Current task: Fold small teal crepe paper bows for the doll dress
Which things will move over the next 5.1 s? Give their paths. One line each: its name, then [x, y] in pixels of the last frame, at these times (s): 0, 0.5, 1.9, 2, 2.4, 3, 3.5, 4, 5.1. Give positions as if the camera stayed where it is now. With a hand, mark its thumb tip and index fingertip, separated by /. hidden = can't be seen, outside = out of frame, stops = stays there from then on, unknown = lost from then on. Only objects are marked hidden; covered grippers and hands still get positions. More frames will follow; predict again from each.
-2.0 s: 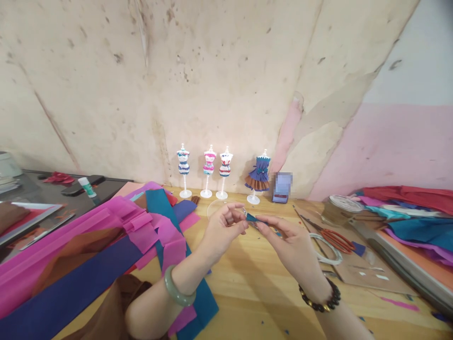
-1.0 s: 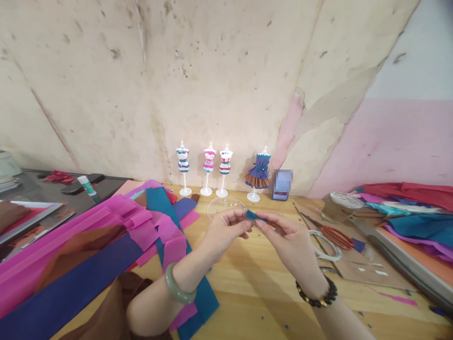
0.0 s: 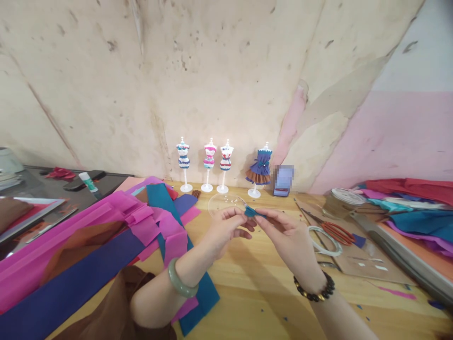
left hand: [252, 217]/[247, 223] [261, 228]/[256, 233] [249, 215]/[246, 210] [249, 214]/[245, 211] [244, 207]/[242, 214] [251, 221]/[247, 217] [247, 213]/[243, 214] [249, 214]/[245, 217] [249, 219]/[252, 219]
right hand: [256, 219]/[253, 213] [259, 216]/[257, 210] [258, 217]/[256, 210] [258, 218]/[256, 210] [250, 225]/[250, 218] [252, 223]/[248, 216] [253, 223]/[248, 214] [252, 223]/[247, 219] [256, 225]/[250, 222]

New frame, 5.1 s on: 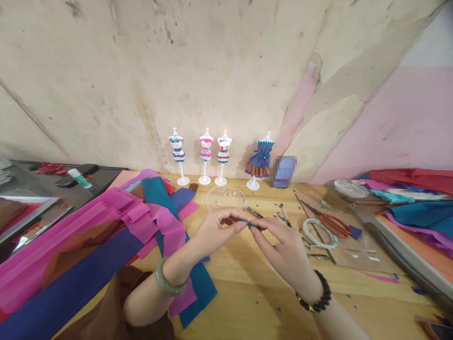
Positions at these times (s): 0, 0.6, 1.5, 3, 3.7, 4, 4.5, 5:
left hand: [246, 224]/[250, 222] [246, 224]/[248, 223] [243, 223]/[247, 223] [254, 231]/[246, 221] [256, 232]/[248, 222] [249, 219]/[245, 219] [251, 224]/[246, 222] [249, 221]/[245, 217]
right hand: [254, 229]/[248, 225] [252, 230]/[246, 228] [249, 229]/[246, 221] [257, 224]/[250, 220] [260, 220]/[254, 218] [256, 222]/[249, 219] stops

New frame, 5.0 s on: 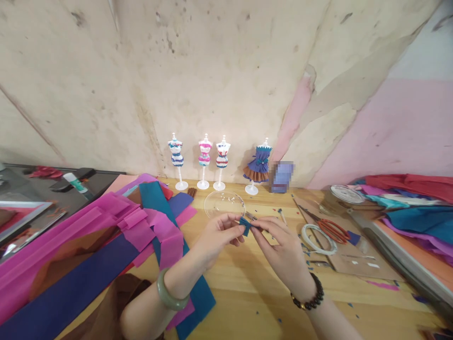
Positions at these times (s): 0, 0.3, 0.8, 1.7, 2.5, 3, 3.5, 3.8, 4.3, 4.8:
left hand: [249, 226]/[244, 222] [247, 225]/[246, 221] [250, 230]/[248, 227] [243, 221]/[238, 223] [246, 225]/[240, 228] [246, 225]/[240, 229] [247, 232]/[245, 229] [245, 232]/[245, 232] [242, 231]/[245, 233] [242, 234]/[246, 234]
right hand: [255, 229]/[250, 225] [255, 229]/[249, 226] [247, 232]/[245, 232] [243, 237]/[239, 232] [242, 234]/[239, 237] [242, 234]/[244, 242] [247, 233]/[245, 235] stops

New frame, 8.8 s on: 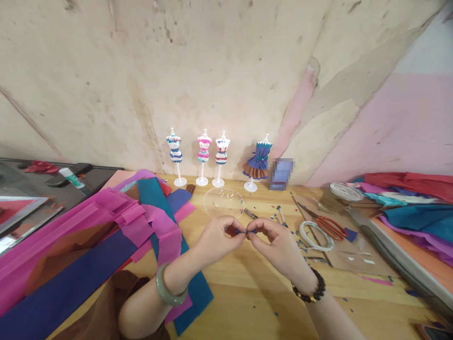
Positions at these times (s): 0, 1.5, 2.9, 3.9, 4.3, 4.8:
left hand: [244, 235]/[247, 236] [248, 225]/[244, 221] [240, 232]/[237, 231] [243, 231]/[239, 231] [242, 232]/[238, 232] [244, 222]/[239, 226]
right hand: [251, 233]/[247, 232] [252, 225]/[255, 223] [246, 234]/[241, 230] [246, 232]/[239, 232] [246, 235]/[241, 228] [250, 229]/[245, 228]

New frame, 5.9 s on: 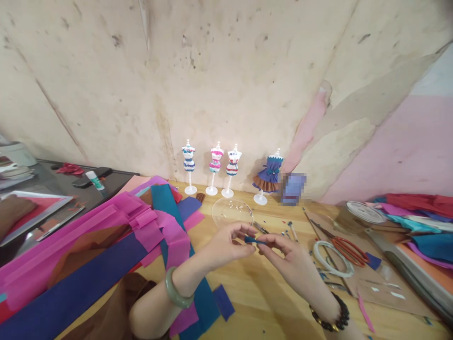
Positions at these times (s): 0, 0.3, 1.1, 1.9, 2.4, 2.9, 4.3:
small teal crepe paper bow: [252, 240] [254, 240] [255, 243] [254, 245] [256, 244] [257, 249] [258, 250]
left hand: [258, 250]/[258, 237] [255, 244]/[257, 243] [254, 248]/[254, 246] [252, 247]/[254, 251] [254, 249]/[255, 247] [259, 253]/[254, 250] [257, 256]/[260, 252]
right hand: [259, 244]/[255, 244] [257, 244]/[254, 242] [257, 246]/[256, 248] [255, 247]/[253, 248] [260, 248]/[255, 249] [259, 250]/[259, 253] [261, 253]/[263, 255]

